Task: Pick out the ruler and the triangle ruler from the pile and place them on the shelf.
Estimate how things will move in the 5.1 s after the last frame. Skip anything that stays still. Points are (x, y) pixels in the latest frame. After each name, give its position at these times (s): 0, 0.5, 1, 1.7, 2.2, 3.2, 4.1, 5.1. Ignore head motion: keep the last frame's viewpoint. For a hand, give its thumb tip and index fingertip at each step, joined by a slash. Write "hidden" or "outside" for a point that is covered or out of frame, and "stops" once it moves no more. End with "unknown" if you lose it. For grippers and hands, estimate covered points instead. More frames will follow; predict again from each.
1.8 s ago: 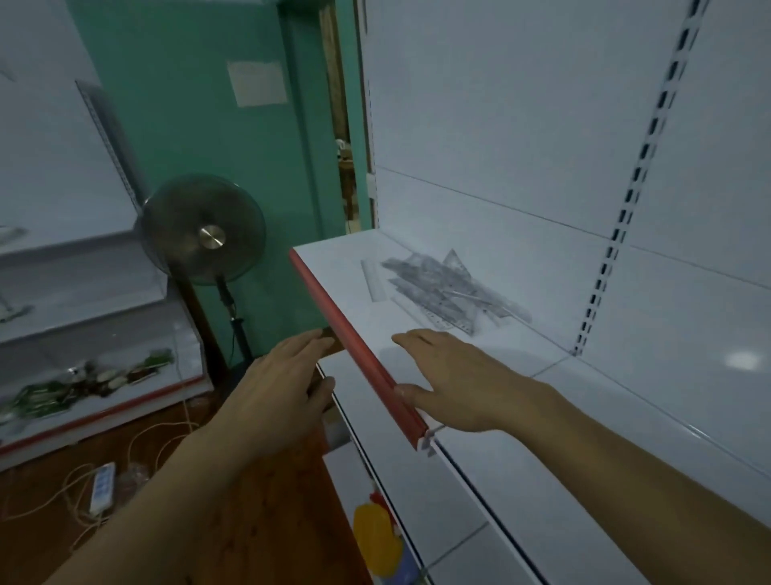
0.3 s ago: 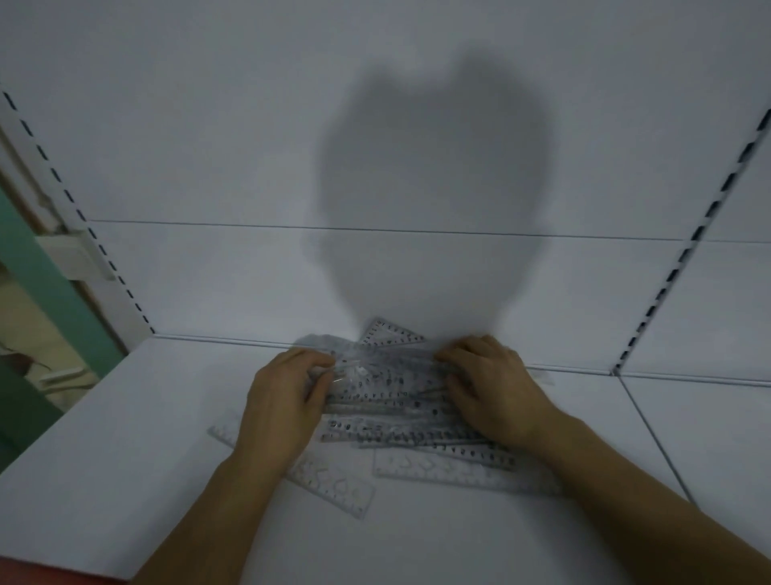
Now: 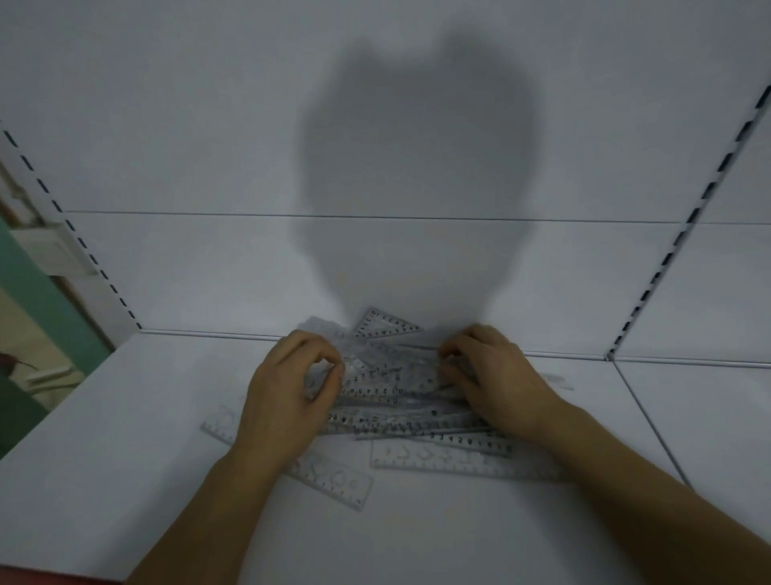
clear stencil ruler: (424, 350) (463, 321) outside outside outside outside outside hidden
clear triangle ruler: (352, 368) (370, 363) (674, 402) outside outside hidden hidden outside
left hand: (338, 365)/(339, 367) (358, 376)/(359, 355) (655, 413)/(640, 392) outside outside outside outside outside
right hand: (444, 363)/(445, 360) (484, 314)/(482, 314) outside outside outside outside outside outside

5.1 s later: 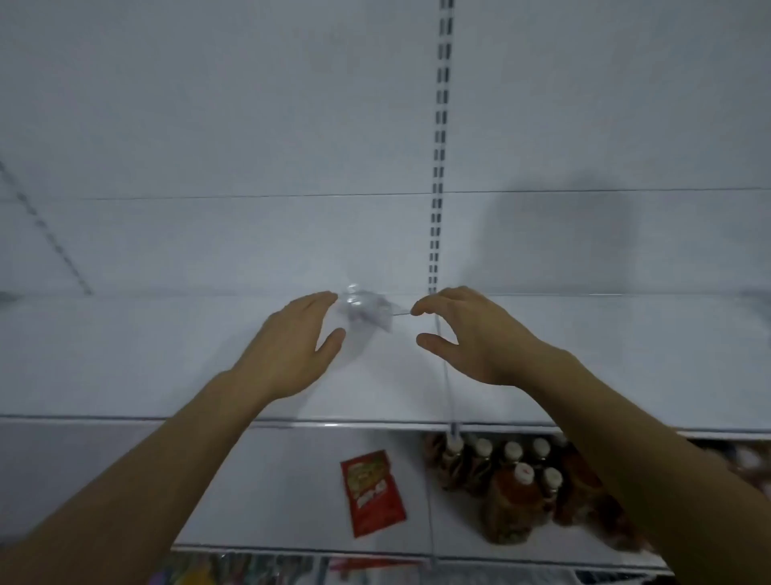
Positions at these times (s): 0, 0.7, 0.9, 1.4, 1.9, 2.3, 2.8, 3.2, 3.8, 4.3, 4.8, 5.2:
clear triangle ruler: hidden hidden hidden hidden hidden hidden hidden outside outside (120, 332) (312, 285) (375, 310)
long clear triangle ruler with black markings: hidden hidden hidden hidden hidden hidden outside outside outside (112, 349) (316, 338) (408, 316)
left hand: (343, 328)/(332, 292) outside outside outside outside outside outside outside outside (79, 326)/(92, 320) (277, 294)/(283, 287) (356, 308)/(355, 308)
right hand: (419, 335)/(414, 311) outside outside outside outside outside outside outside outside (104, 373)/(116, 365) (319, 362)/(326, 350) (420, 330)/(425, 320)

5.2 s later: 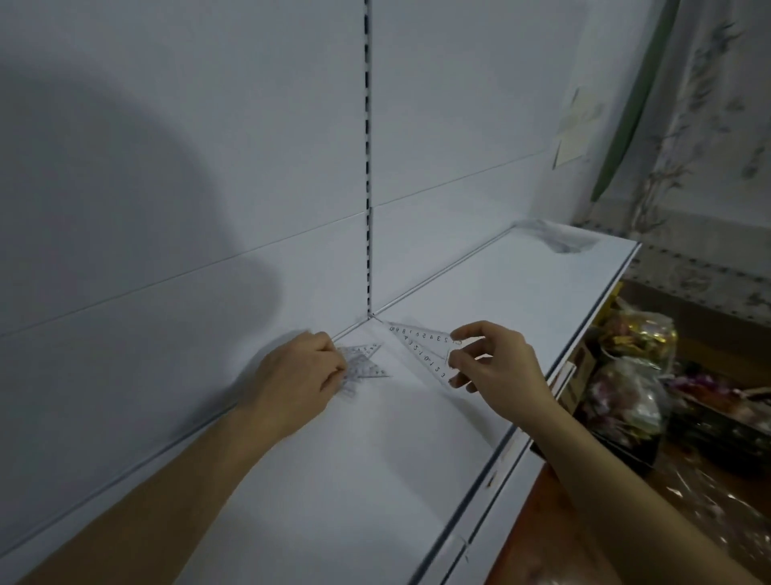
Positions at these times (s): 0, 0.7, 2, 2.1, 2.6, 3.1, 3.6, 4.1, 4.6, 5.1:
clear triangle ruler: (347, 364) (328, 364) hidden hidden hidden hidden hidden hidden hidden hidden
long clear triangle ruler with black markings: (428, 346) (457, 282) hidden hidden hidden hidden hidden hidden hidden (452, 279)
left hand: (339, 374)/(340, 375) (431, 314)/(420, 304) unknown
right hand: (454, 351)/(452, 339) (474, 269)/(469, 263) unknown

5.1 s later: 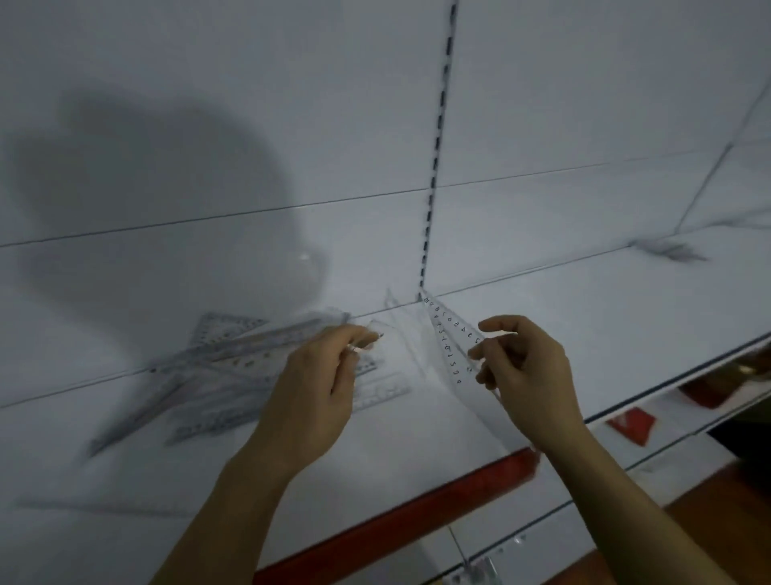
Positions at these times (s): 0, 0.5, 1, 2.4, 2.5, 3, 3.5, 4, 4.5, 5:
clear triangle ruler: (377, 338) (648, 345) outside (667, 250) stops
long clear triangle ruler with black markings: (458, 347) outside outside (757, 228) (741, 226) stops
left hand: (350, 347)/(379, 337) (724, 356)/(745, 329) outside (733, 227)/(718, 213) (745, 224)/(718, 217) (743, 235)/(709, 226) (693, 350)/(623, 329) outside outside (160, 412)/(137, 372)
right hand: (494, 343)/(481, 332) outside outside outside outside/(765, 205) outside/(760, 213) (726, 297)/(698, 281) (649, 526)/(579, 513) (370, 521)/(285, 512) (283, 388)/(257, 364)

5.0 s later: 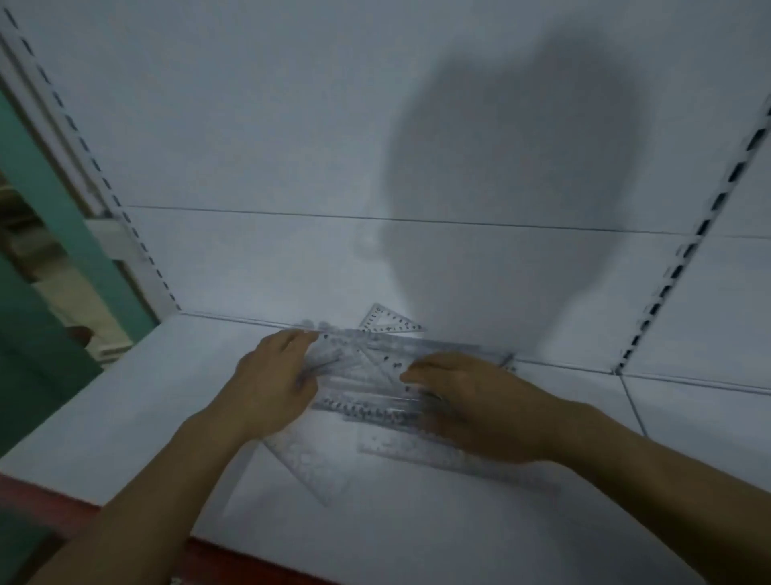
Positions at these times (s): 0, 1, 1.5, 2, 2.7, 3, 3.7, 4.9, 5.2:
clear stencil ruler: hidden (360, 353) (405, 344) outside hidden hidden hidden hidden hidden
clear triangle ruler: hidden (330, 360) (338, 346) (664, 459) outside outside outside outside outside
left hand: (317, 376)/(314, 334) (321, 374)/(322, 367) (308, 339)/(318, 339) (616, 472)/(656, 485) outside outside outside outside outside
right hand: (415, 411)/(401, 373) (395, 362)/(389, 355) (457, 373)/(446, 369) outside unknown

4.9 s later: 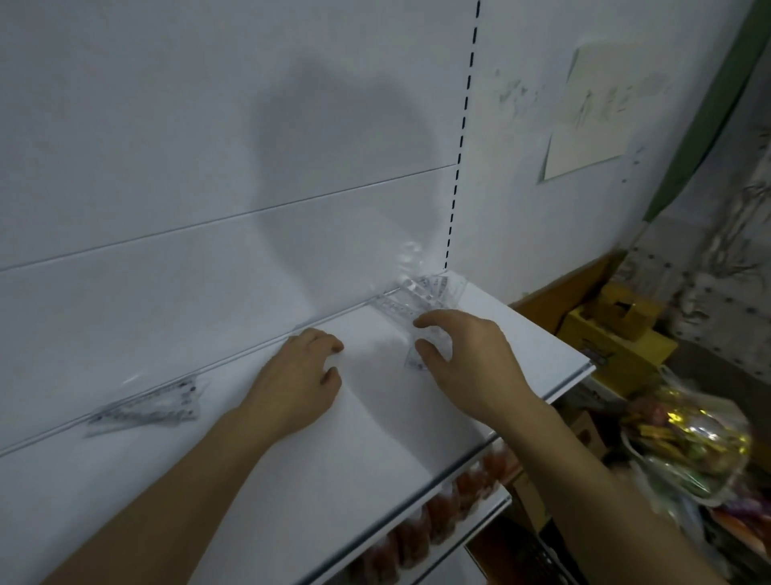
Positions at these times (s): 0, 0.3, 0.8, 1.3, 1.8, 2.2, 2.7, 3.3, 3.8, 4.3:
left hand: (332, 366)/(338, 344) (262, 380)/(266, 346) outside unknown
right hand: (419, 339)/(414, 322) (330, 395)/(321, 345) outside unknown

